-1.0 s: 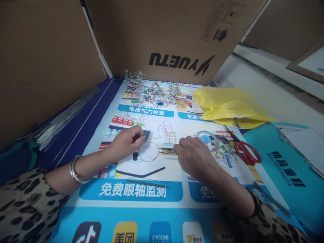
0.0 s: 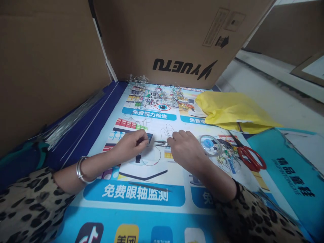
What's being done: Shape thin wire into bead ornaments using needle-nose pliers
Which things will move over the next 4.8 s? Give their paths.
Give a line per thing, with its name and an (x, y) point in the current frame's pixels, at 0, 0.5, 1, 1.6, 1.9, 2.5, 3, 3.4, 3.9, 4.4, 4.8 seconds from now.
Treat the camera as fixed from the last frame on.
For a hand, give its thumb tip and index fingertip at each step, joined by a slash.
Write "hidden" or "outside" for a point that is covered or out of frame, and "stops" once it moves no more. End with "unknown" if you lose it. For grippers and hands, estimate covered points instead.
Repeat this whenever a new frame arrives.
yellow-handled needle-nose pliers: (166, 144) (174, 151) (173, 152) (172, 152) (174, 154) (174, 157) (171, 157) (171, 156) (172, 153) (169, 149) (167, 150)
right hand: (175, 144)/(172, 146) (183, 153)/(181, 154) (179, 153)/(179, 154) (178, 153)/(178, 155) (178, 156)/(181, 157) (177, 158)/(181, 159) (173, 159)/(179, 159) (173, 158)/(178, 158) (173, 155)/(178, 155) (172, 151)/(173, 151) (170, 151)/(171, 151)

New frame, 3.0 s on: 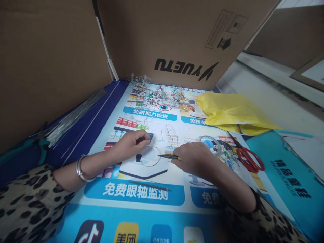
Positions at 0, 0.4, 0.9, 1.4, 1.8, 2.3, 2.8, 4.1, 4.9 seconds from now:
yellow-handled needle-nose pliers: (172, 157) (171, 155) (172, 153) (169, 149) (167, 149) (167, 149) (166, 148) (168, 149) (165, 152)
thin beaded wire loop: (150, 156) (150, 156) (150, 155) (149, 155) (148, 156) (151, 156) (151, 156) (146, 155) (142, 154)
left hand: (148, 141)/(147, 144) (149, 141)/(149, 144) (148, 140)/(149, 142) (147, 140)/(148, 142) (147, 140)/(148, 142) (147, 142)/(147, 144) (148, 143)/(150, 143) (149, 140)/(149, 140) (149, 137)/(149, 135)
right hand: (173, 159)/(179, 159) (173, 158)/(178, 158) (174, 155)/(178, 155) (172, 151)/(173, 151) (170, 151)/(171, 151) (170, 150)/(172, 152) (169, 151)/(172, 151) (169, 152)/(172, 151) (167, 154)/(170, 154)

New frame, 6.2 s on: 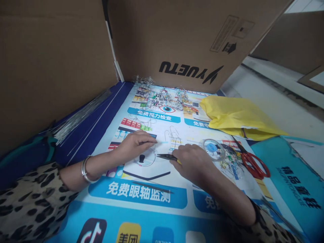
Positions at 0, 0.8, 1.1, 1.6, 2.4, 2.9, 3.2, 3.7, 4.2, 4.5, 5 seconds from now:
yellow-handled needle-nose pliers: (170, 157) (166, 157) (166, 156) (167, 161) (163, 156) (163, 156) (165, 157) (165, 158) (164, 160) stops
thin beaded wire loop: (145, 156) (145, 158) (145, 159) (143, 159) (141, 158) (141, 159) (141, 159) (140, 159) (140, 160) stops
left hand: (153, 144)/(158, 144) (149, 145)/(153, 147) (149, 145)/(153, 148) (149, 145)/(153, 148) (150, 144)/(153, 148) (149, 145)/(153, 149) (149, 145)/(153, 149) (145, 150)/(149, 154) (140, 157)/(146, 159) (138, 158)/(145, 162) (138, 163)/(144, 166)
right hand: (172, 159)/(175, 159) (171, 158)/(173, 160) (170, 157)/(172, 160) (170, 162)/(173, 162) (167, 159)/(170, 160) (170, 157)/(171, 160) (169, 159)/(172, 158) (168, 160)/(171, 159) (166, 164)/(170, 162) stops

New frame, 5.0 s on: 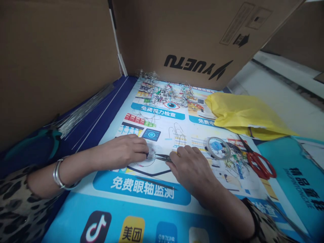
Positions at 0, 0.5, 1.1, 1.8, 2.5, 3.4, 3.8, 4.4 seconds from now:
yellow-handled needle-nose pliers: (167, 158) (168, 158) (169, 156) (165, 165) (166, 163) (166, 161) (169, 159) (170, 156)
thin beaded wire loop: (145, 159) (144, 159) (145, 162) (144, 164) (145, 164) (144, 166) (146, 165) (151, 163)
left hand: (142, 159)/(148, 162) (141, 156)/(145, 161) (146, 159)/(151, 162) (141, 161)/(150, 165) (140, 162)/(150, 167) (150, 151)/(153, 157) (149, 145)/(150, 153) (154, 143)/(155, 150)
right hand: (169, 162)/(174, 160) (170, 162)/(174, 161) (172, 159)/(175, 158) (171, 166)/(173, 167) (174, 164)/(175, 165) (171, 163)/(174, 164) (170, 164)/(174, 163) (169, 160)/(173, 160)

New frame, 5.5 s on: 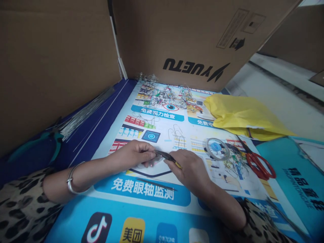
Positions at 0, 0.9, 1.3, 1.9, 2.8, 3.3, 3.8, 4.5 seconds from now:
yellow-handled needle-nose pliers: (169, 157) (167, 158) (166, 159) (167, 159) (167, 159) (166, 159) (164, 162) (164, 163)
thin beaded wire loop: (153, 164) (152, 167) (151, 167) (152, 166) (150, 166) (148, 168) (146, 171) (146, 172)
left hand: (157, 155)/(155, 161) (154, 157)/(151, 162) (156, 158)/(152, 165) (156, 158)/(153, 164) (149, 154)/(151, 159) (149, 157)/(151, 163) (147, 161)/(147, 168) (146, 163)/(143, 168)
right hand: (167, 160)/(169, 158) (166, 162)/(168, 160) (165, 162)/(167, 160) (165, 162)/(167, 161) (174, 160)/(176, 162) (169, 162)/(173, 159) (170, 164)/(172, 161) (173, 162)/(172, 163)

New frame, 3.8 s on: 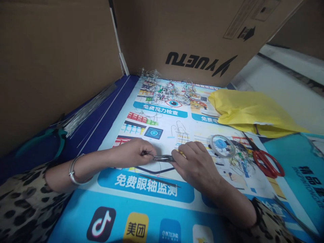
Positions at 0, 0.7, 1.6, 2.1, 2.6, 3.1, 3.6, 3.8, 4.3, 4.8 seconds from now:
left hand: (150, 158)/(150, 164) (149, 159)/(147, 165) (151, 159)/(150, 165) (150, 160)/(154, 165) (150, 159)/(149, 166) (150, 158)/(150, 165) (154, 156)/(155, 159) stops
right hand: (173, 161)/(176, 158) (176, 159)/(176, 160) (175, 161)/(176, 163) (171, 164)/(176, 164) (176, 161)/(177, 165) (175, 162)/(176, 165) (169, 162)/(175, 163) stops

